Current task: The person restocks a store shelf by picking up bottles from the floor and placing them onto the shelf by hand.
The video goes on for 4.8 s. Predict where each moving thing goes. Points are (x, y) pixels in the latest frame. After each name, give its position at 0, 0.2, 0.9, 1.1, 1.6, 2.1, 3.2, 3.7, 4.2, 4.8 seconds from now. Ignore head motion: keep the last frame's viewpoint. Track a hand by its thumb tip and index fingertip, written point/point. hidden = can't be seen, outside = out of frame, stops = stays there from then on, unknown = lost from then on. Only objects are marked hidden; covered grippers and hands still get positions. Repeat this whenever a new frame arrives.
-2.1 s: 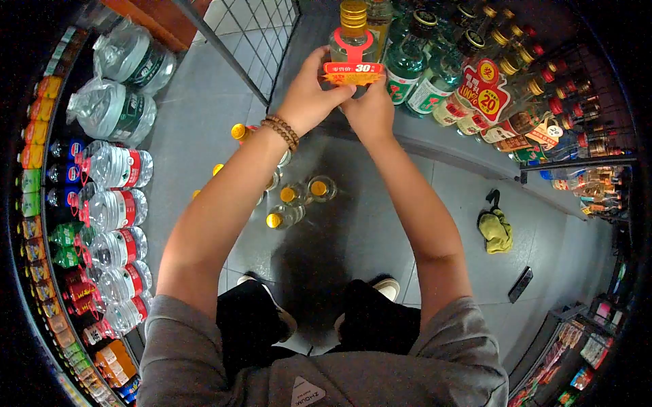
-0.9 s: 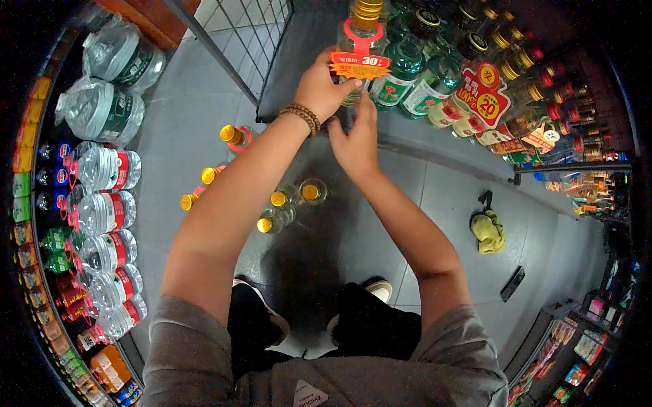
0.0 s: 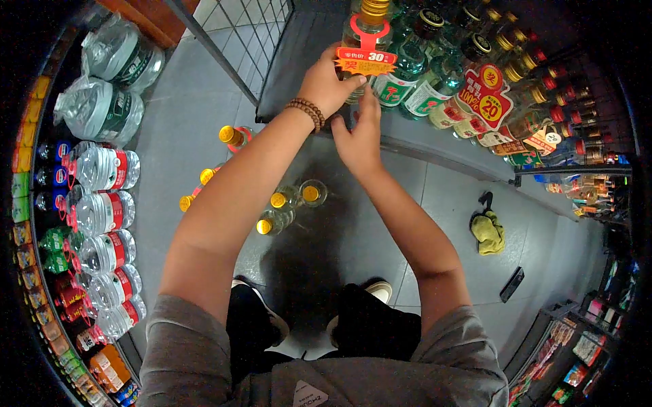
gold-capped liquor bottle with red price tag: (364, 53) (363, 54) (327, 69) stops
gold-capped liquor bottle with red price tag: (240, 139) (240, 139) (240, 139) (240, 139) (235, 150) (244, 149) (283, 73) (283, 72) stops
left hand: (361, 80)/(345, 47) (361, 79)/(343, 46) (200, 158)/(204, 156) (193, 169)/(197, 164) (199, 172)/(204, 165) (214, 181)/(208, 164) (273, 121)/(267, 78) (288, 94)/(279, 58) (297, 93)/(276, 58) (297, 87)/(272, 58)
right hand: (337, 117)/(371, 86) (338, 119)/(370, 86) (310, 136)/(312, 118) (281, 141)/(284, 122) (226, 151)/(224, 125) (238, 147)/(241, 132) (265, 34)/(284, 27) (267, 28)/(276, 16) (281, 38)/outside (259, 47)/(277, 38)

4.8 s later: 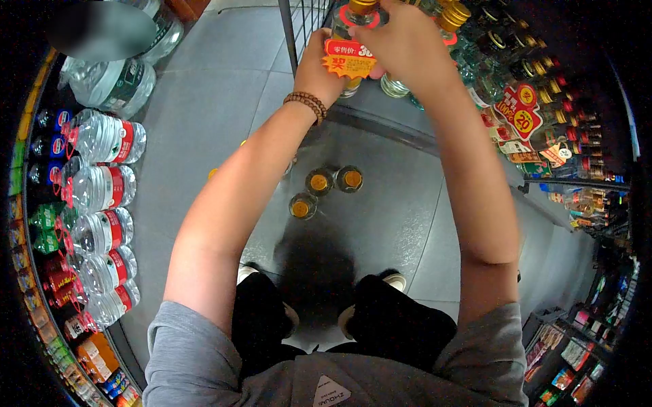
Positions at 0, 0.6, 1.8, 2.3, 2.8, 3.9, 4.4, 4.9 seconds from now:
left hand: (353, 71)/(332, 37) (355, 74)/(329, 38) (430, 89)/(412, 41) (428, 101)/(412, 47) (427, 110)/(396, 59) (408, 112)/(390, 68) (332, 102)/(317, 72) (354, 88)/(336, 61)
right hand: (354, 21)/(366, 19) (370, 58)/(378, 51) (444, 7)/(461, 1) (449, 21)/(454, 16) (446, 24)/(454, 19) (457, 28)/(458, 16) (382, 107)/(385, 84) (348, 109)/(371, 73)

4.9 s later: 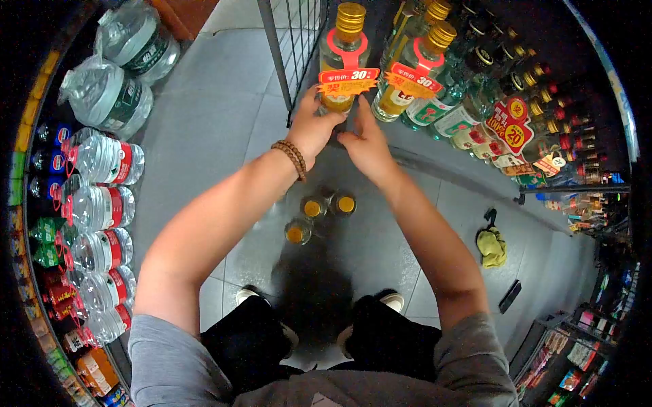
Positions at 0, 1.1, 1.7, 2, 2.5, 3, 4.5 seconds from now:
gold-capped liquor bottle with red price tag: (342, 67) (370, 30) (376, 24) (379, 24) (381, 24) (380, 23) (387, 4)
left hand: (344, 114)/(326, 86) (361, 47)/(343, 43) (372, 37)/(354, 36) (374, 38)/(357, 36) (374, 38)/(355, 33) (376, 38)/(355, 32) (234, 204)/(231, 178)
right hand: (339, 135)/(361, 97) (346, 77)/(374, 58) (355, 60)/(378, 52) (356, 61)/(379, 51) (356, 63)/(379, 53) (360, 63)/(383, 50) (252, 185)/(239, 165)

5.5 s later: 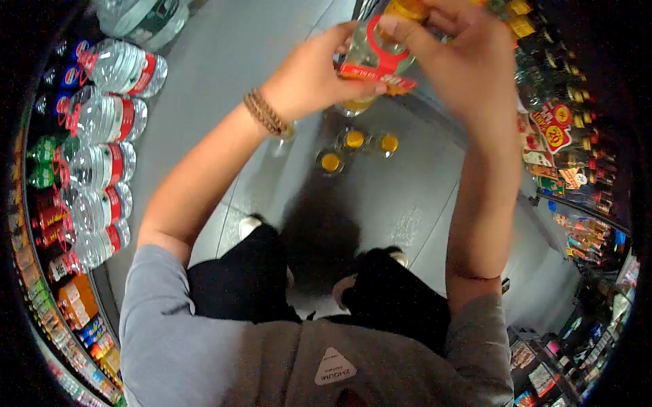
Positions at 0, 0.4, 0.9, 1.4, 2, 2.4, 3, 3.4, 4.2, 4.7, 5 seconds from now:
gold-capped liquor bottle with red price tag: (374, 63) (421, 35) (434, 28) (431, 26) (430, 22) (437, 12) (443, 9) (444, 8) (446, 9) stops
left hand: (380, 86)/(364, 31) (425, 63)/(406, 9) (431, 45)/(420, 2) (421, 49)/(410, 9) (417, 46)/(403, 21) (426, 30)/(411, 9) (434, 25)/(419, 3) (439, 26)/(419, 5) (427, 14)/outside (442, 6)/outside (384, 31)/(390, 12)
right hand: (397, 27)/(399, 17) (443, 2)/outside outside (483, 11)/(498, 5) (396, 76)/(429, 52) (404, 54)/(433, 37) (408, 44)/(433, 36) (411, 39)/(444, 35) (426, 74)/(432, 49) (472, 83)/(486, 64) (437, 96)/(440, 76)

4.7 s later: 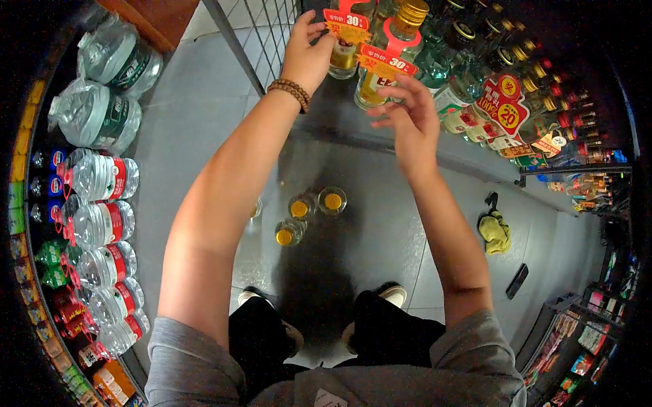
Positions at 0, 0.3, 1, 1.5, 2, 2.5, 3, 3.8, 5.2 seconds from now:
gold-capped liquor bottle with red price tag: (254, 209) (254, 209) (254, 209) (207, 223) (214, 219) (210, 219) (211, 216) (305, 92) (341, 63)
left hand: (335, 34)/(313, 14) (271, 104)/(275, 77) (228, 228)/(200, 206) (227, 223)/(212, 189) (232, 237)/(210, 195) (234, 236)/(211, 197) (242, 220)/(228, 200) (324, 122)/(303, 84) (337, 96)/(323, 69)
right hand: (390, 107)/(398, 77) (357, 140)/(352, 117) (249, 180)/(232, 169) (216, 189)/(217, 180) (247, 205)/(232, 192) (223, 231)/(209, 190) (208, 213)/(205, 197) (295, 53)/(306, 41) (329, 143)/(342, 104)

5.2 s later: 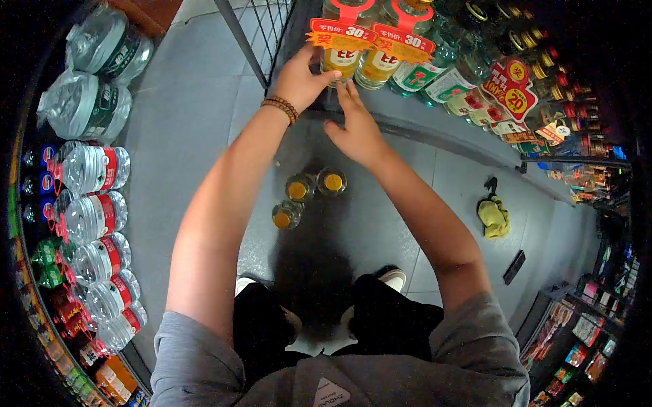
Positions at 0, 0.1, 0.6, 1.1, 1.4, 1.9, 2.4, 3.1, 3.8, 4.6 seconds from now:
gold-capped liquor bottle with red price tag: (343, 39) (346, 36) (348, 31) (347, 30) (333, 81) stops
gold-capped liquor bottle with yellow label, no tag: (331, 182) (331, 182) (331, 182) (331, 182) (331, 182) (331, 182) (352, 180) (335, 221) (336, 204) (332, 199)
left hand: (338, 73)/(322, 45) (338, 73)/(323, 45) (340, 70)/(325, 42) (340, 69)/(326, 39) (319, 87)/(314, 58) (271, 208)/(277, 189) (280, 187)/(287, 168) (337, 213)/(337, 188) (342, 221)/(324, 178) (321, 233)/(307, 166)
right hand: (329, 122)/(343, 82) (331, 120)/(345, 80) (335, 118)/(346, 78) (339, 116)/(346, 77) (353, 116)/(354, 89) (335, 202)/(332, 159) (348, 174)/(354, 149) (328, 166)/(328, 165) (314, 177)/(330, 140) (311, 232)/(319, 161)

